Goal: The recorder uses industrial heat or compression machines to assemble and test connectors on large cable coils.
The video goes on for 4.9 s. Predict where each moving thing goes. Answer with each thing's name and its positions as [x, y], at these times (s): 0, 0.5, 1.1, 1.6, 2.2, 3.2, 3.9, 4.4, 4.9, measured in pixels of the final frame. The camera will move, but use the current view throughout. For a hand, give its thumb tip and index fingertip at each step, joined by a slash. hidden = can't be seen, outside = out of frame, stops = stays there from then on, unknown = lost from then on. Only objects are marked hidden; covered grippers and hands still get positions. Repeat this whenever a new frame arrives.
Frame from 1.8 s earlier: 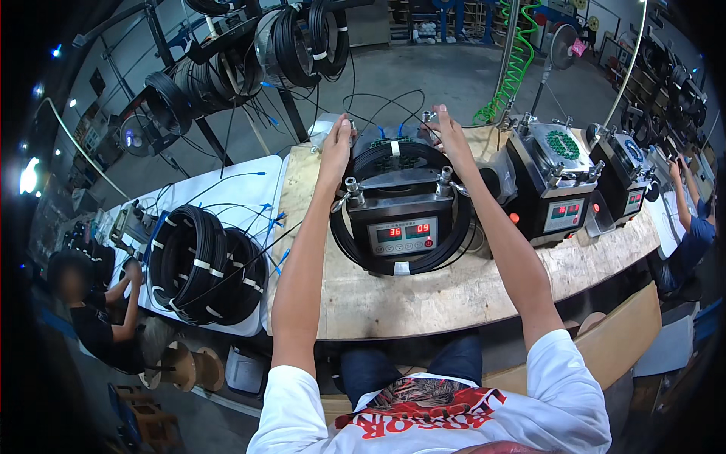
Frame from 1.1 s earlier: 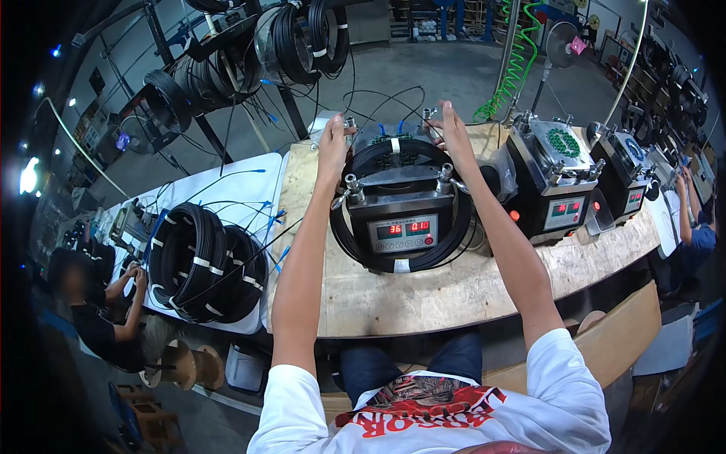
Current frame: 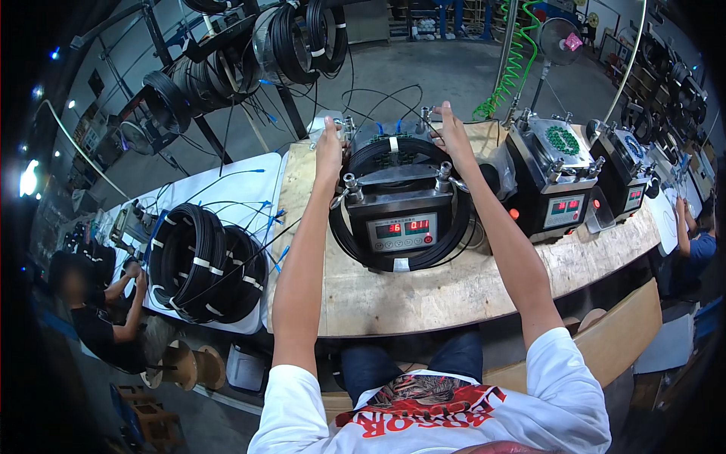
left hand: [326, 117]/[342, 129] [332, 116]/[345, 130] stops
right hand: [446, 101]/[432, 112] [441, 105]/[430, 118] [441, 106]/[430, 117] [438, 107]/[424, 126] stops

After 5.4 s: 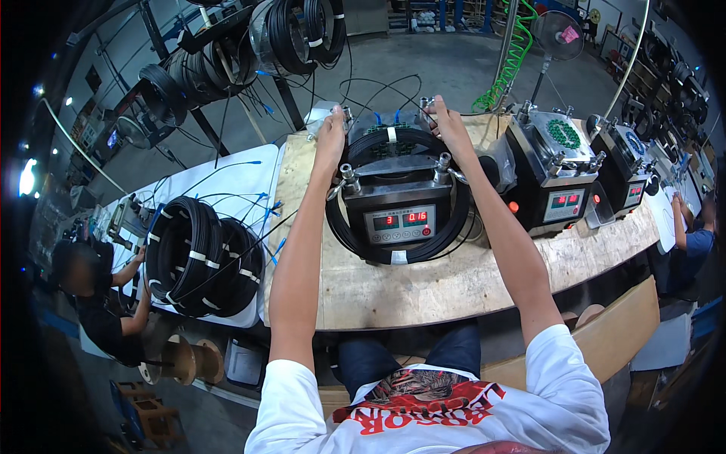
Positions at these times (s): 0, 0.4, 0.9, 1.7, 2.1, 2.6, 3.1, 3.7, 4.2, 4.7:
right hand: [440, 97]/[425, 115] [441, 96]/[425, 116] [444, 96]/[427, 115] [440, 96]/[426, 116] [443, 95]/[429, 110] [441, 95]/[429, 110] [441, 95]/[431, 109] [439, 96]/[430, 111] [444, 95]/[432, 107] [446, 93]/[433, 102]

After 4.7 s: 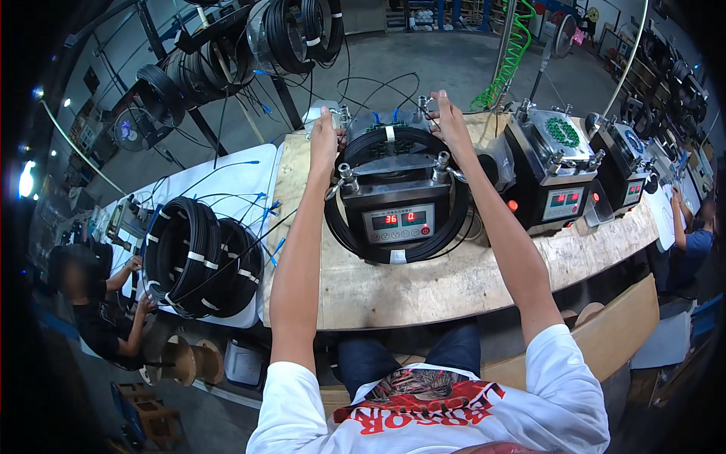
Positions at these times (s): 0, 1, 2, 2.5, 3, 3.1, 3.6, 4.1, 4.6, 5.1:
left hand: [324, 106]/[336, 116] [330, 108]/[350, 123] [334, 109]/[352, 129] [334, 105]/[353, 126] stops
right hand: [443, 91]/[430, 101] [441, 95]/[427, 118] [435, 97]/[427, 130] [439, 95]/[429, 125] stops

